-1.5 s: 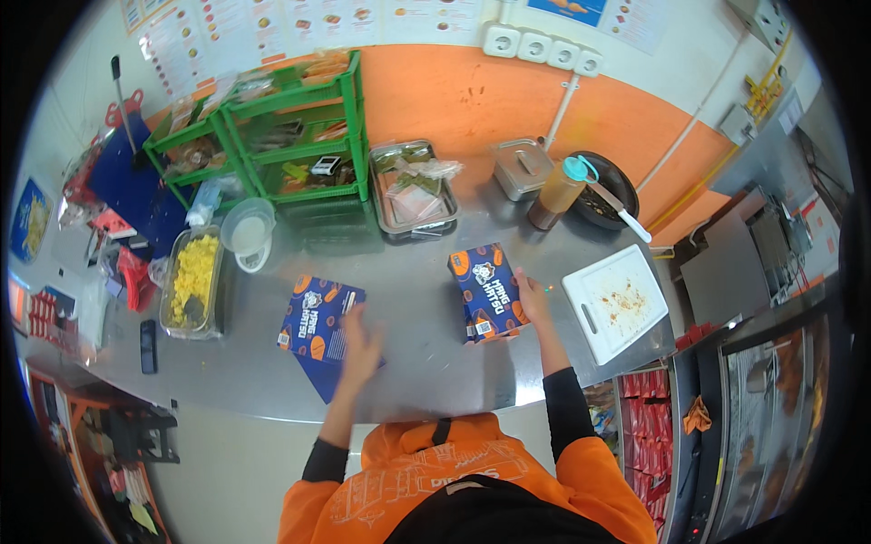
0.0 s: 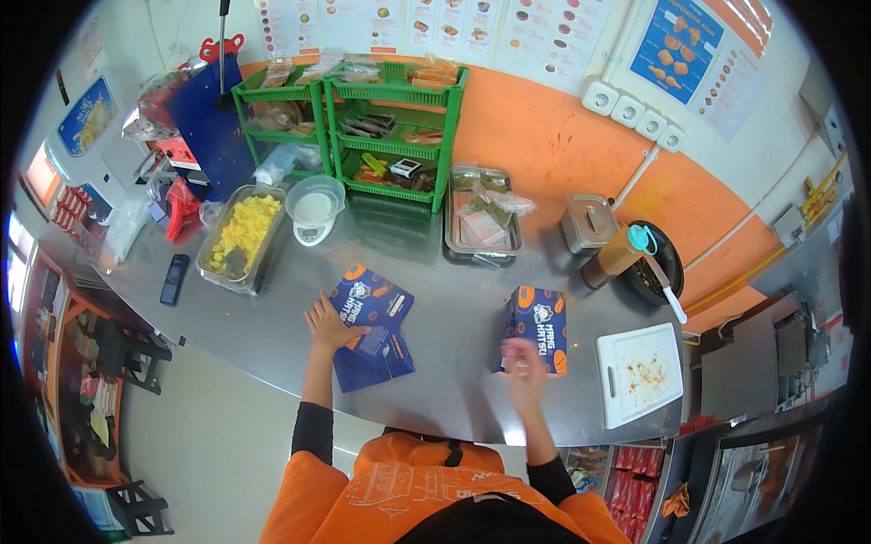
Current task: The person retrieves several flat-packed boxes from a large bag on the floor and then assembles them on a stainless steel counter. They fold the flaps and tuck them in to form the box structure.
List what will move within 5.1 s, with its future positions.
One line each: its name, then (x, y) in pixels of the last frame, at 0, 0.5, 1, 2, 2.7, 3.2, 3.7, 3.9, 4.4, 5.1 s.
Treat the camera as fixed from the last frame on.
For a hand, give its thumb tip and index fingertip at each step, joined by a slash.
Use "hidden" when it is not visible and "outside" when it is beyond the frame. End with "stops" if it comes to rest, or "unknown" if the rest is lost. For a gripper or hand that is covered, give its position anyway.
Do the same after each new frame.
blue and orange Mang Katsu box: (367, 305) (394, 322) (432, 337) (443, 357) (439, 365) (433, 358) (461, 379) (453, 388) (458, 403) (469, 403)
left hand: (372, 334)/(320, 292) (374, 349)/(361, 324) (411, 380)/(410, 357) (409, 355)/(419, 317) (417, 351)/(448, 318) (430, 331)/(442, 303) (496, 396)/(505, 369) (479, 414)/(496, 394) (432, 423)/(470, 398) (455, 423)/(493, 400)
right hand: (506, 353)/(508, 344) (406, 330)/(408, 329) (439, 345)/(456, 323) (464, 399)/(481, 362) (439, 418)/(480, 390) (424, 428)/(475, 370) (435, 446)/(438, 403) (439, 453)/(451, 416) (481, 430)/(500, 396) (499, 426)/(523, 405)

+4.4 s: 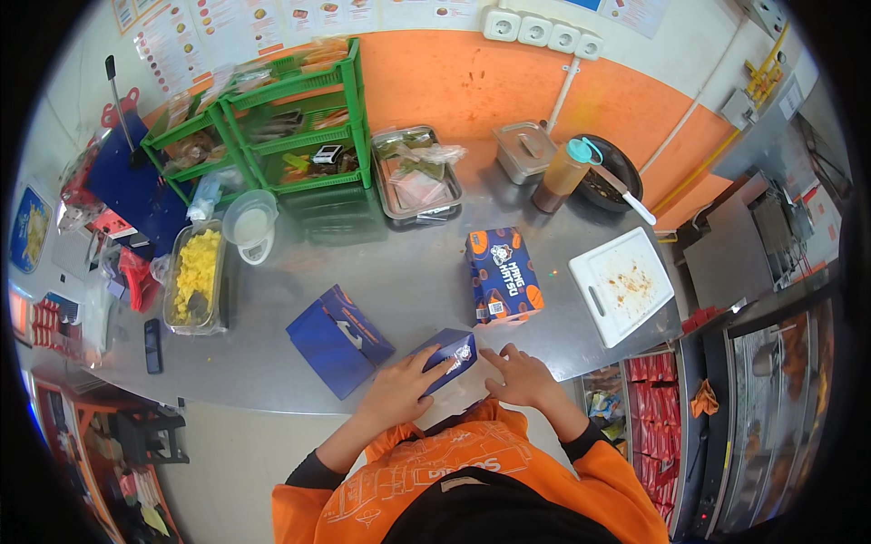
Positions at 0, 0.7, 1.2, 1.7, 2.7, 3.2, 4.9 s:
blue and orange Mang Katsu box: (442, 370) (451, 368) (460, 365) (444, 371) (463, 385) (464, 386) (444, 410)
left hand: (426, 397)/(453, 362) (446, 391)/(475, 357) (441, 382)/(466, 341) (434, 398)/(468, 367) (444, 398)/(474, 356) (435, 400)/(468, 358) (424, 411)/(453, 375)
right hand: (479, 388)/(487, 349) (492, 381)/(510, 352) (414, 431)/(416, 425) (465, 419)/(501, 420) (435, 424)/(448, 411) (416, 432)/(410, 417) (468, 427)/(452, 400)

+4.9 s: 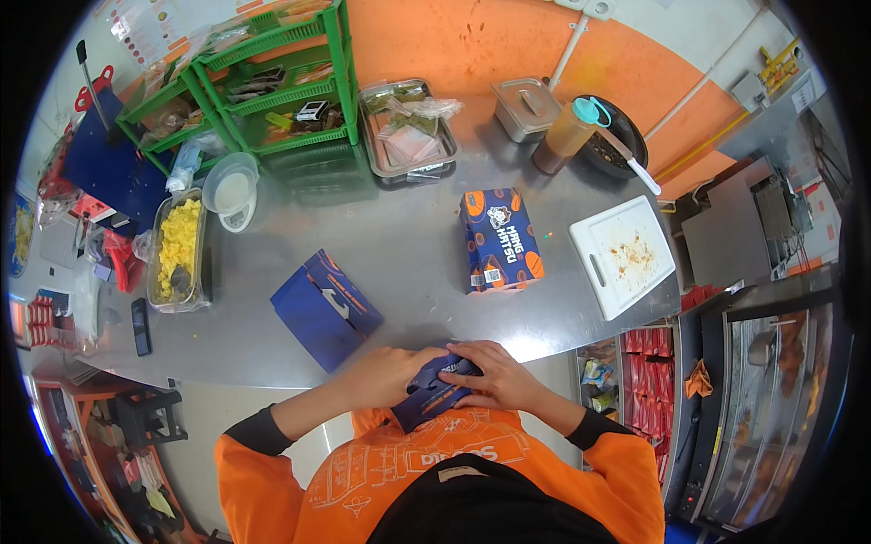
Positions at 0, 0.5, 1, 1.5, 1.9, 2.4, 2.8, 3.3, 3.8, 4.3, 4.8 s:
blue and orange Mang Katsu box: (435, 388) (435, 390) (436, 385) (448, 389) (453, 395) (452, 399) (455, 399) (468, 397) (466, 397) (447, 392) (442, 370)
left hand: (415, 389)/(445, 350) (426, 397)/(437, 355) (427, 388)/(436, 349) (437, 396)/(444, 350) (451, 398)/(451, 356) (453, 376)/(450, 351) (451, 374)/(447, 354) (450, 385)/(435, 374) (448, 384)/(433, 377) (444, 369)/(432, 357) (433, 359)/(428, 349)
right hand: (460, 406)/(443, 377) (458, 406)/(439, 377) (461, 398)/(445, 357) (466, 388)/(456, 344) (468, 389)/(462, 356) (470, 396)/(467, 360) (469, 395)/(470, 364) (489, 389)/(491, 347) (507, 418)/(526, 404) (486, 389)/(507, 361) (473, 363)/(496, 346)

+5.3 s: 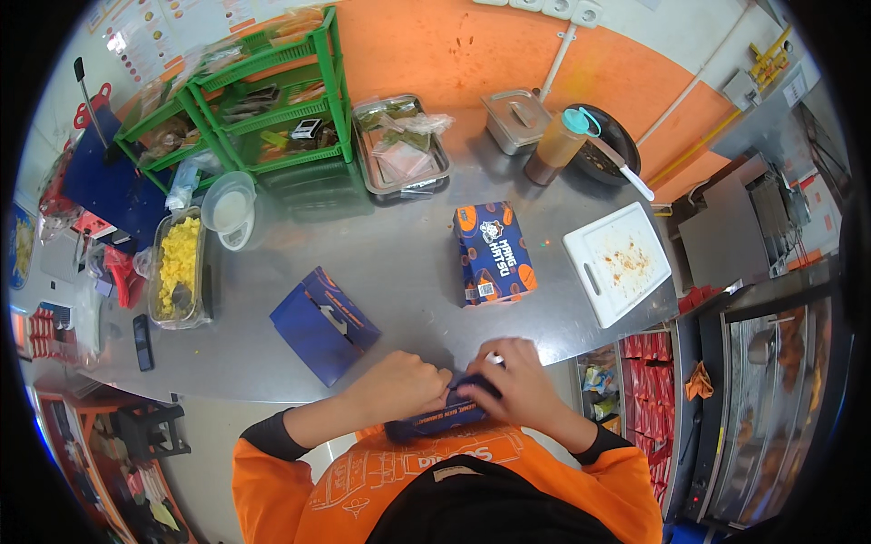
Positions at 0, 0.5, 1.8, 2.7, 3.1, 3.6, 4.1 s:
blue and orange Mang Katsu box: (494, 252) (494, 252) (494, 252) (494, 252) (494, 252) (513, 294) hidden
blue and orange Mang Katsu box: (444, 405) (444, 405) (445, 385) (493, 231) (496, 236) (500, 235) (529, 247)
left hand: (444, 395)/(428, 385) (444, 394)/(425, 385) (441, 410)/(429, 374) (445, 250)/(424, 236) (378, 301)/(339, 284) (491, 255)/(467, 219) (534, 282)/(507, 238)
right hand: (465, 398)/(475, 375) (457, 425)/(453, 405) (447, 409)/(450, 365) (517, 232)/(519, 230) (535, 226)/(521, 232) (532, 237)/(528, 233) (566, 260)/(540, 252)

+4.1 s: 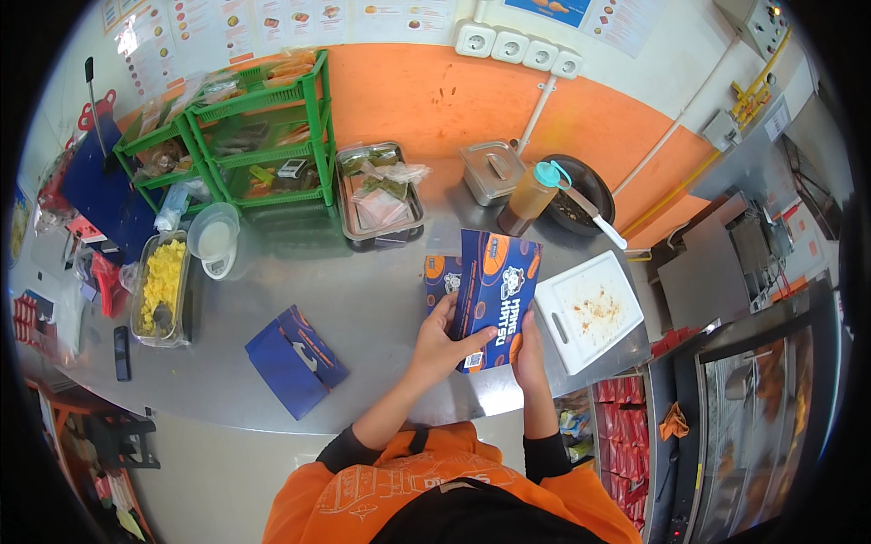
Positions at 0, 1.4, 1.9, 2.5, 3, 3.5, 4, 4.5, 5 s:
blue and orange Mang Katsu box: (494, 298) (464, 290) stops
blue and orange Mang Katsu box: (295, 360) (295, 360) (295, 360) (292, 349) (294, 361) (281, 373) (293, 366) (333, 376) (372, 379)
left hand: (494, 333)/(470, 290) (429, 314)/(422, 304) (421, 311)/(427, 300) (312, 365)/(253, 362) (267, 381)/(242, 358) (266, 388)/(254, 358) (251, 380)/(240, 340) (356, 403)/(346, 359) (379, 406)/(393, 369)
right hand: (529, 311)/(506, 303) (491, 283)/(489, 298) (492, 277)/(476, 282) (329, 389)/(323, 370) (320, 382)/(318, 372) (299, 404)/(300, 392) (316, 404)/(319, 337) (362, 417)/(361, 370) (390, 450)/(402, 394)

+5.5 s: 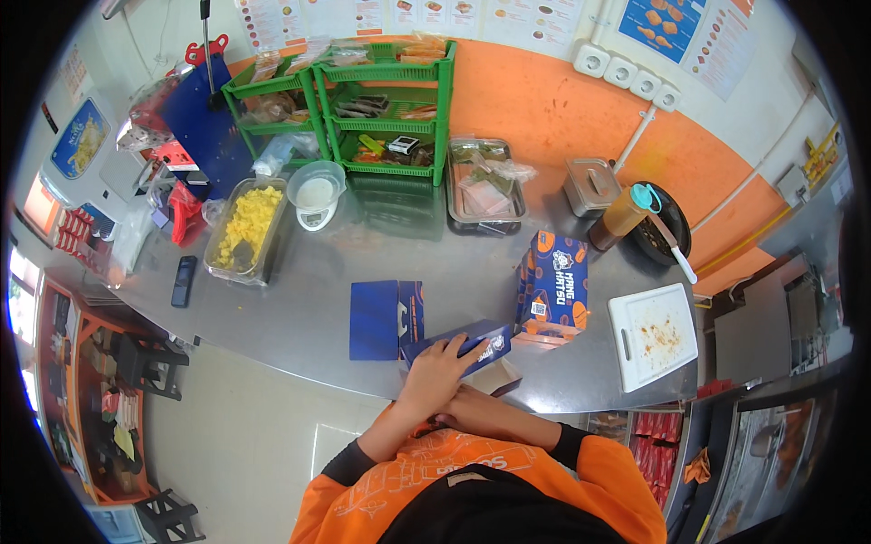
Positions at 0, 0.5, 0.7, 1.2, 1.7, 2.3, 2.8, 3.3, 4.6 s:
blue and orange Mang Katsu box: (465, 359) (452, 379) (438, 404) (459, 421) (458, 419) (458, 415) (456, 417) (456, 418) (461, 411)
left hand: (457, 379)/(485, 343) (428, 386)/(455, 345) (420, 407)/(444, 356) (439, 430)/(448, 376) (448, 425)/(451, 381) (436, 423)/(447, 373) (455, 400)/(454, 369) (450, 383)/(455, 363) (455, 394)/(454, 386)
right hand: (438, 424)/(427, 410) (494, 385)/(491, 383) (476, 411)/(479, 404) (475, 425)/(460, 388) (474, 426)/(454, 392) (473, 418)/(456, 384) (473, 389)/(466, 374) (472, 383)/(471, 375) (398, 456)/(402, 435)

